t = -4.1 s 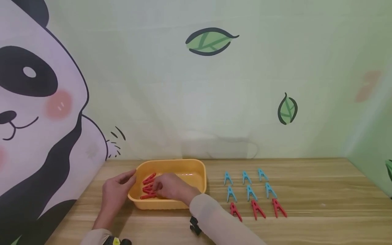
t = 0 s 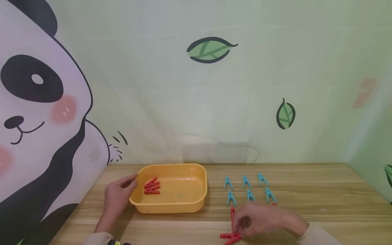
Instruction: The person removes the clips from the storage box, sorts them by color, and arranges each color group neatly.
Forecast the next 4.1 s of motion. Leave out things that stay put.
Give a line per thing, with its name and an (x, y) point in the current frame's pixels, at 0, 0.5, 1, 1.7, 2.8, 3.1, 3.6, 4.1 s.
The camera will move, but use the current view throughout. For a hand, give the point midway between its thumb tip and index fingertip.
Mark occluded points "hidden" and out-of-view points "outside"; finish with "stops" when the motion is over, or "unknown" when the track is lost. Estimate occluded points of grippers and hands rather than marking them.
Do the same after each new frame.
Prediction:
red clothes clip: (230, 238) (231, 238) (233, 238) (239, 238) (239, 236) (239, 236) (239, 236) hidden
right hand: (233, 226) (231, 223) (229, 224) (231, 222) (228, 209) (219, 196) (190, 184) (170, 178)

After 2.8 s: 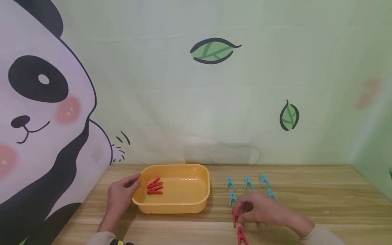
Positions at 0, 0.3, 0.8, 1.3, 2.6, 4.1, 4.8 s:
red clothes clip: (155, 191) (155, 191) (155, 191) (155, 191) (154, 191) (155, 188) (164, 180)
right hand: (230, 210) (222, 196) (192, 185) (173, 179) (159, 182) (158, 185) (167, 177)

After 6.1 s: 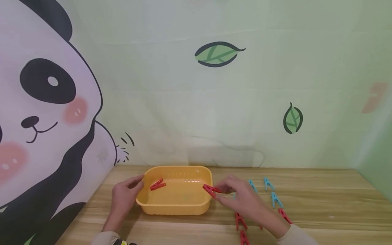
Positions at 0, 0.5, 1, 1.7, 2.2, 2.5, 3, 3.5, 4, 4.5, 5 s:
red clothes clip: (211, 190) (225, 198) (240, 204) (262, 230) (268, 239) (271, 238) stops
right hand: (210, 188) (222, 194) (237, 201) (258, 223) (263, 230) (265, 231) (265, 232) (263, 231) (263, 221) (244, 198) (221, 185)

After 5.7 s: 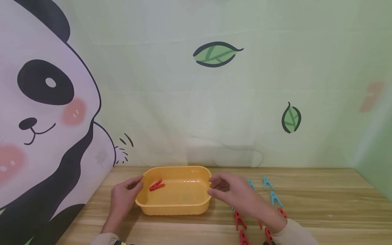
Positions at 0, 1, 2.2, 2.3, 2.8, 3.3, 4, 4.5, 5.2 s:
right hand: (205, 181) (179, 170) (162, 169) (162, 171) (164, 175) (166, 179) (164, 185) (162, 187) (164, 184)

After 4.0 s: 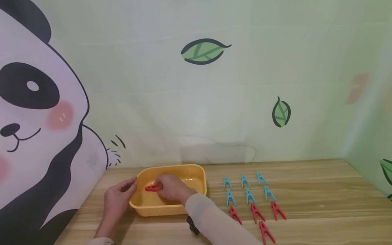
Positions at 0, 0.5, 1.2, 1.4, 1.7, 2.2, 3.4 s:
red clothes clip: (153, 188) (153, 189) (153, 188) (153, 189) (154, 187) (157, 177) (203, 183)
right hand: (158, 185) (156, 187) (158, 184) (160, 186) (161, 185) (163, 175) (205, 184)

